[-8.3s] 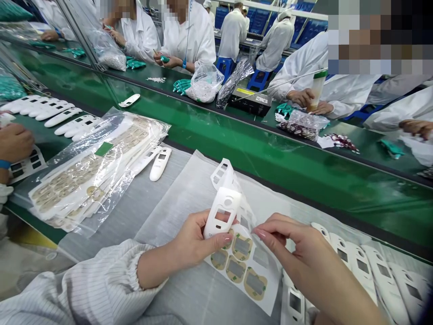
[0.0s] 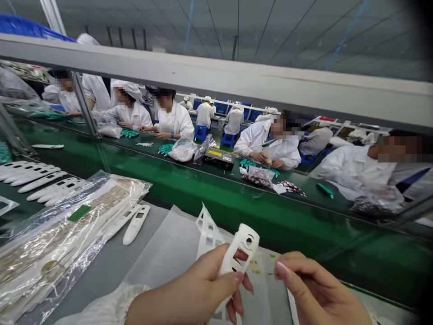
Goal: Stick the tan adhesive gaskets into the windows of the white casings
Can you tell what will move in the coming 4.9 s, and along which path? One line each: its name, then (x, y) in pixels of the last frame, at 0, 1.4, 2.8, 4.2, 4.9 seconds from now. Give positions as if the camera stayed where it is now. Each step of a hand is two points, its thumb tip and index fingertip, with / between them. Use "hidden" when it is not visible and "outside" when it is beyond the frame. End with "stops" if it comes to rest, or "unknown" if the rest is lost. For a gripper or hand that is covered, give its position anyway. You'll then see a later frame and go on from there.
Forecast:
white plastic casing: (237, 260) (217, 235) (235, 258) (242, 273) (242, 270)
tan adhesive gasket: (261, 265) (252, 271) (264, 266) hidden hidden
left hand: (254, 274)/(249, 273) (242, 267)/(232, 244) (251, 293)/(241, 269) (253, 304)/(247, 282) (253, 297)/(247, 283)
right hand: (278, 270)/(279, 271) (264, 265)/(269, 277) (277, 262)/(281, 269) unknown

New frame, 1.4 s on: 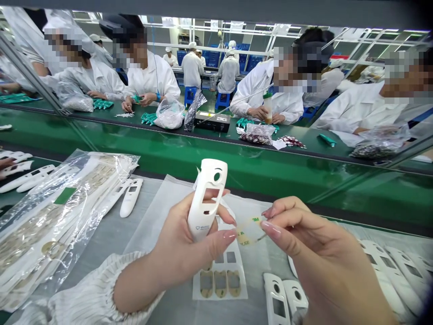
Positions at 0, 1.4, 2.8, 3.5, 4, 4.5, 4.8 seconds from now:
white plastic casing: (206, 200) (231, 221) (238, 234) stops
tan adhesive gasket: (250, 231) (264, 224) hidden hidden (243, 231) stops
left hand: (237, 232)/(226, 207) (249, 255)/(237, 230) (251, 265)/(244, 242) (252, 260)/(244, 243) (242, 229)/(248, 247) (242, 230)/(248, 250) (242, 230)/(246, 252)
right hand: (264, 225)/(270, 235) (280, 219)/(284, 225) unknown

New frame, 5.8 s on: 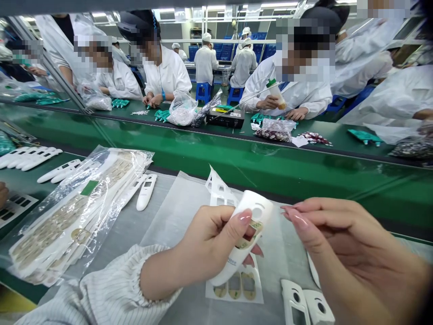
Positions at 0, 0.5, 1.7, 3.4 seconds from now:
white plastic casing: (244, 235) (235, 224) (237, 224) (240, 216)
tan adhesive gasket: (249, 235) (240, 218) (242, 225) (237, 209)
left hand: (255, 212)/(255, 243) (241, 201)/(253, 228) (241, 208)/(251, 240) (243, 206)/(237, 194)
right hand: (289, 218)/(294, 222) (258, 225)/(252, 213) (257, 228)/(255, 228) (245, 223)/(235, 213)

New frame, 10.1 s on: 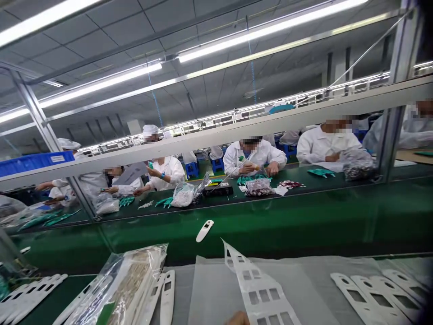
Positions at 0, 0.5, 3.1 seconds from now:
white backing sheet of tan gaskets: (260, 293) (247, 284) (239, 274)
white plastic casing: hidden (267, 317) (231, 302)

